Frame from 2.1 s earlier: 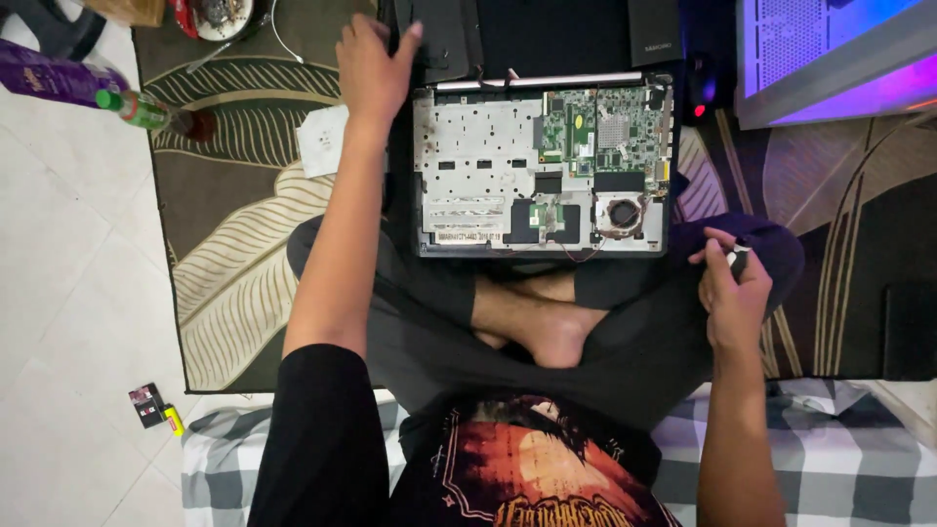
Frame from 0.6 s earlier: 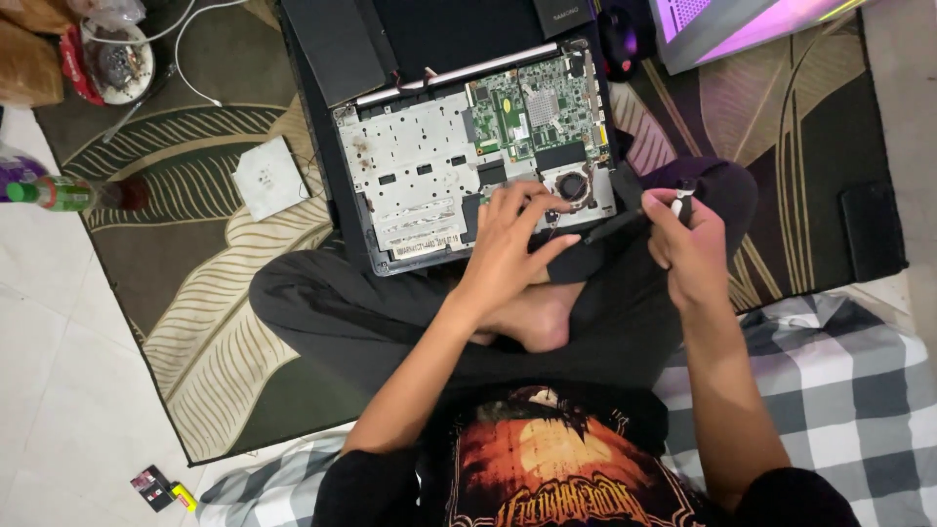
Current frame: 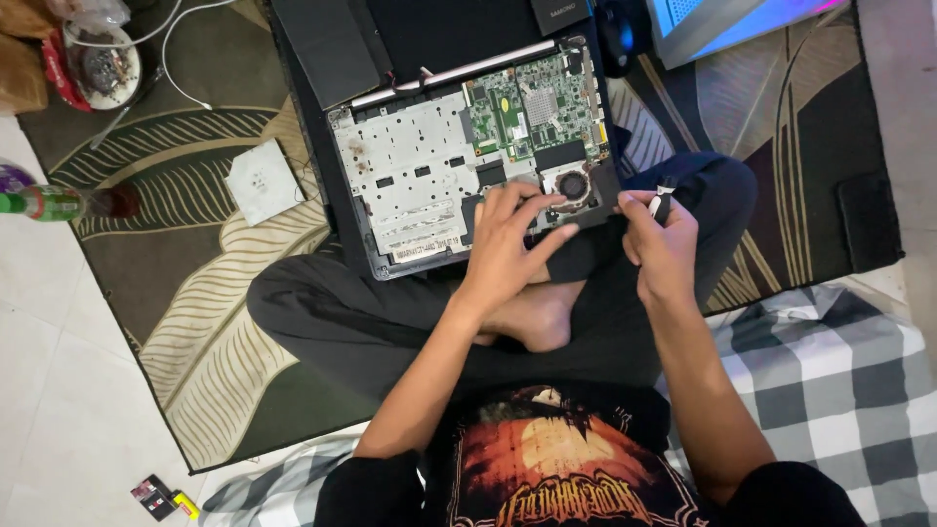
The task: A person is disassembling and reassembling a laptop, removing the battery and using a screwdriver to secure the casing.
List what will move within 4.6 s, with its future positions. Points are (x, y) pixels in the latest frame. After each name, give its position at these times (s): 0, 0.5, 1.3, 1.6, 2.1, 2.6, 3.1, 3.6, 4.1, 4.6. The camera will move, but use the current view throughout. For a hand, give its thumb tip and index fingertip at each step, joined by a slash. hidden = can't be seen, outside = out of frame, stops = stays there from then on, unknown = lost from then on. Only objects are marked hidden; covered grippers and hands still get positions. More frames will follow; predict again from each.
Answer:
black and white screwdriver: (660, 206) (663, 193) (641, 83) (646, 95) (695, 172) (667, 244) (637, 213) (634, 214) (647, 225) (638, 228)
left hand: (573, 228)/(565, 202) (567, 223)/(559, 205) (563, 225)/(557, 208) (564, 227)/(557, 209) (565, 225)/(558, 207) (465, 232)/(463, 225) (445, 253)/(421, 211) (444, 252)/(421, 208) (410, 42)/(409, 36) outside
right hand: (625, 202)/(626, 201) (630, 185)/(633, 184) (623, 74)/(630, 67) (630, 79)/(642, 66) (668, 157)/(664, 139) (665, 218)/(665, 189) (595, 216)/(627, 175) (596, 223)/(620, 178) (650, 204)/(651, 174) (643, 210)/(646, 180)

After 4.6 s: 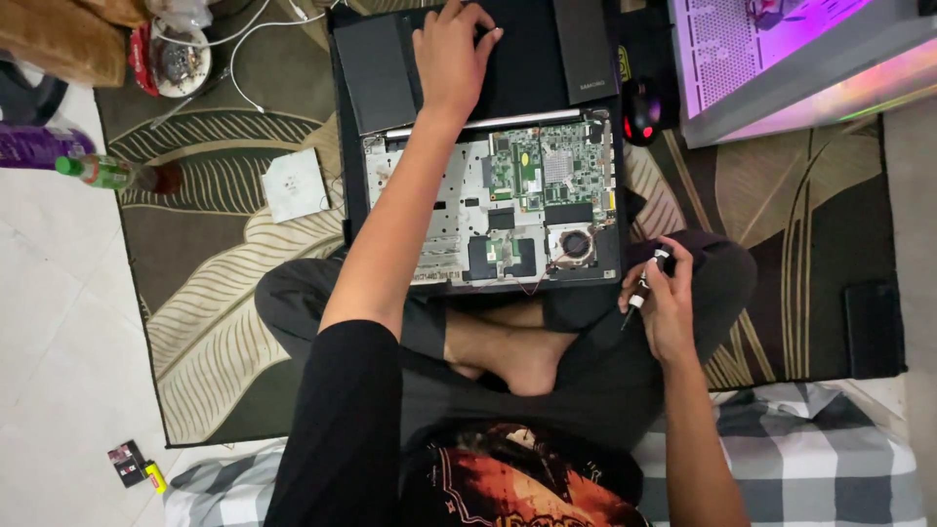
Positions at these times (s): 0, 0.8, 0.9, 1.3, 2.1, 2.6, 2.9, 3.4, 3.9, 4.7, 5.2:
black and white screwdriver: (646, 283) (653, 274) (666, 270) (707, 303) (634, 328) (639, 298) (712, 237) (672, 210) (651, 206) stops
tiny silver screw: hidden (519, 102) (534, 169) (545, 267) (559, 285) (564, 273) (634, 230) (624, 214) (615, 212) (608, 212) hidden
left hand: (490, 35)/(487, 30) (512, 103)/(513, 103) (524, 159)/(524, 161) (537, 278)/(538, 239) (547, 290)/(540, 253) (556, 278)/(555, 248) (562, 260)/(554, 225) (586, 264)/(584, 207) (586, 262)/(583, 205) (579, 263)/(577, 204) (579, 268)/(579, 211)
right hand: (652, 266)/(659, 238) (668, 255)/(673, 229) (679, 253)/(694, 230) (669, 292)/(807, 301) (594, 300)/(709, 352) (598, 287)/(696, 295) (676, 239)/(776, 235) (647, 216)/(716, 188) (636, 216)/(682, 185) (629, 214)/(686, 190) (628, 212)/(682, 177)

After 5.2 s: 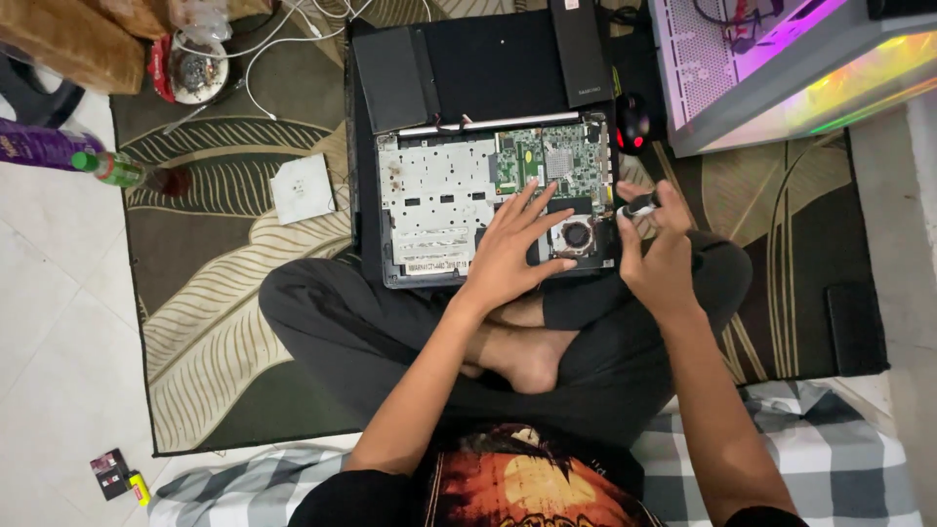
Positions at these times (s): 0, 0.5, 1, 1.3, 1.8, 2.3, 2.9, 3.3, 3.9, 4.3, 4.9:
black and white screwdriver: (638, 208) (642, 213) (643, 222) (633, 223) (640, 221) (642, 215) (601, 279) (566, 290) (554, 293) (533, 276) (480, 263)
tiny silver screw: hidden hidden (508, 40) (507, 40) (506, 42) (530, 35) (503, 244) (488, 261) (488, 260) (481, 256) hidden
left hand: (575, 264)/(575, 210) (582, 266)/(579, 217) (525, 87)/(525, 79) (498, 56)/(495, 35) (500, 44)/(498, 48) (531, 44)/(526, 44) (496, 251)/(508, 244) (495, 270)/(521, 264) (494, 272)/(513, 265) (486, 264)/(506, 256) (436, 284)/(452, 289)
right hand: (619, 212)/(668, 176) (623, 222)/(679, 197) (630, 229)/(663, 206) (620, 233)/(642, 218) (625, 230)/(663, 205) (623, 222)/(664, 199) (552, 264)/(660, 274) (533, 275)/(603, 299) (513, 283)/(589, 304) (496, 271)/(582, 274) (477, 272)/(495, 234)

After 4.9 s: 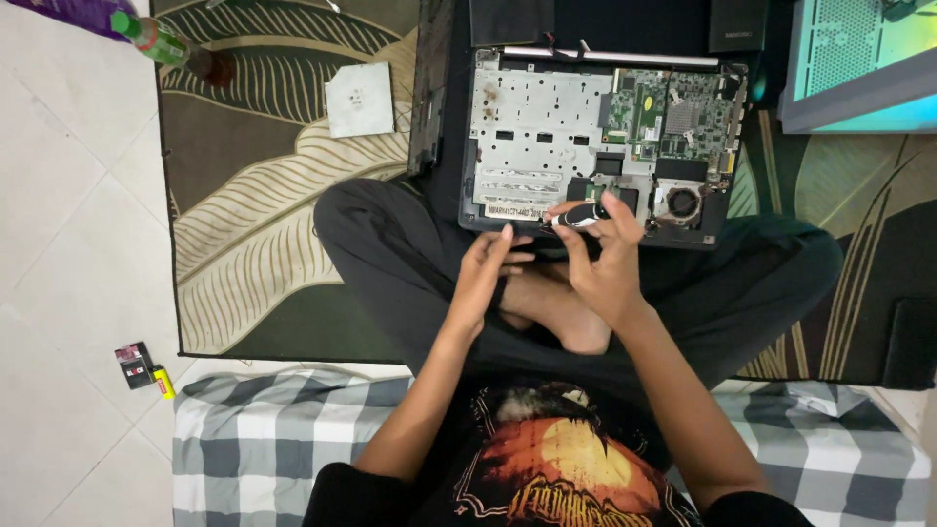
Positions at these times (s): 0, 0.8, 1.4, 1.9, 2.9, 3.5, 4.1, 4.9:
black and white screwdriver: (578, 217) (555, 225) (544, 229) (550, 231) (550, 233) (698, 257) (735, 334) (749, 272)
flat black laptop battery: (511, 21) (511, 21) (511, 21) (511, 21) (511, 21) (511, 21) outside (595, 113)
left hand: (508, 231)/(517, 238) (524, 228)/(534, 246) (522, 231)/(532, 256) (524, 231)/(534, 253) (521, 231)/(535, 256) (480, 169)/(486, 192) outside (537, 69)/(517, 78)
right hand: (566, 226)/(611, 188) (540, 231)/(562, 205) (535, 233)/(541, 210) (535, 235)/(560, 217) (545, 240)/(556, 216) (684, 252)/(735, 213) (733, 324)/(752, 291) (738, 238)/(718, 217)

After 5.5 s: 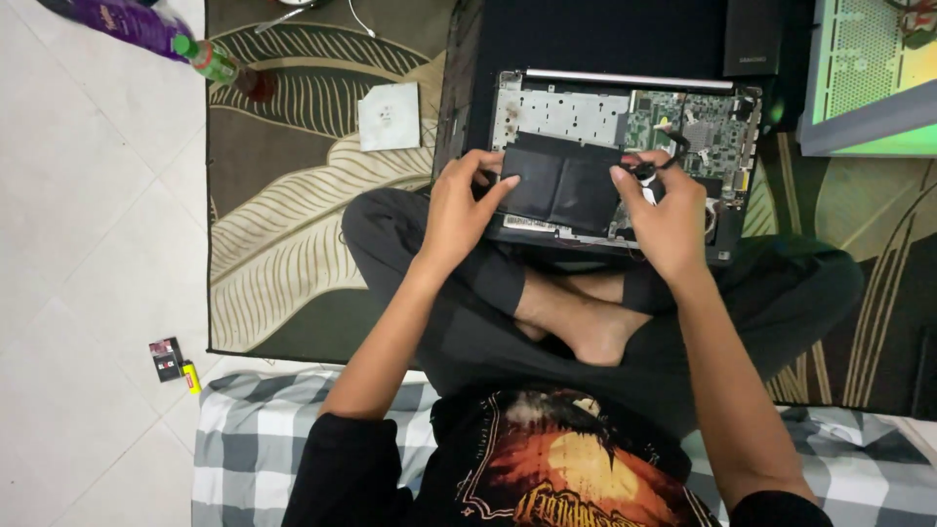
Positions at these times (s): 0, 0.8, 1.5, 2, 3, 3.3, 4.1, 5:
black and white screwdriver: (644, 176) (686, 172) (693, 167) (661, 186) (647, 189) (641, 193) (681, 185) (641, 171)
flat black laptop battery: (561, 186) (558, 193) (558, 196) (555, 196) (552, 196) stops
left hand: (517, 180)/(503, 158) (600, 222)/(604, 168) (598, 228)/(596, 170) (599, 222)/(595, 170) (595, 222)/(591, 172) (595, 223)/(591, 172) (598, 196)/(594, 173) (617, 164)/(613, 164)
right hand: (619, 168)/(626, 165) (658, 151)/(661, 152) (661, 149)/(660, 148) (645, 169)/(653, 176) (638, 181)/(643, 185) (638, 184)/(640, 187) (663, 169)/(665, 161) (651, 178)/(649, 171)

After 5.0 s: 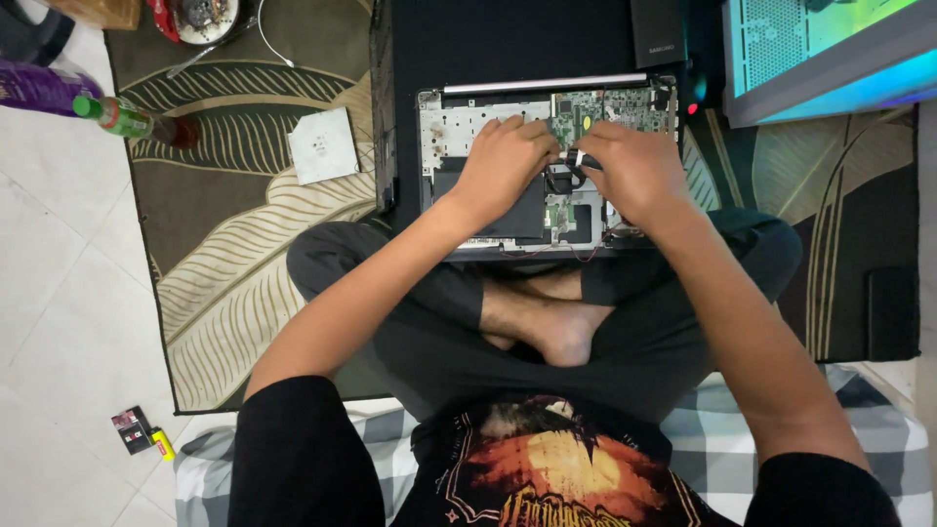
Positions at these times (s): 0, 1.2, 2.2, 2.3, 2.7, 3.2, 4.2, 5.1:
black and white screwdriver: (577, 158) (710, 205) (693, 236) (692, 236) (696, 237) (649, 295) (723, 204) (633, 175)
left hand: (552, 156)/(548, 155) (531, 213)/(503, 146) (419, 123)/(399, 91) (416, 125)/(407, 118) (368, 155)/(359, 169) (451, 224)/(468, 235) (542, 206)/(540, 204) (556, 208)/(548, 205)
right hand: (588, 163)/(585, 157) (694, 192)/(697, 165) (687, 237)/(694, 208) (685, 237)/(692, 208) (688, 225)/(687, 209) (613, 274)/(612, 285) (692, 168)/(678, 162) (623, 175)/(623, 164)

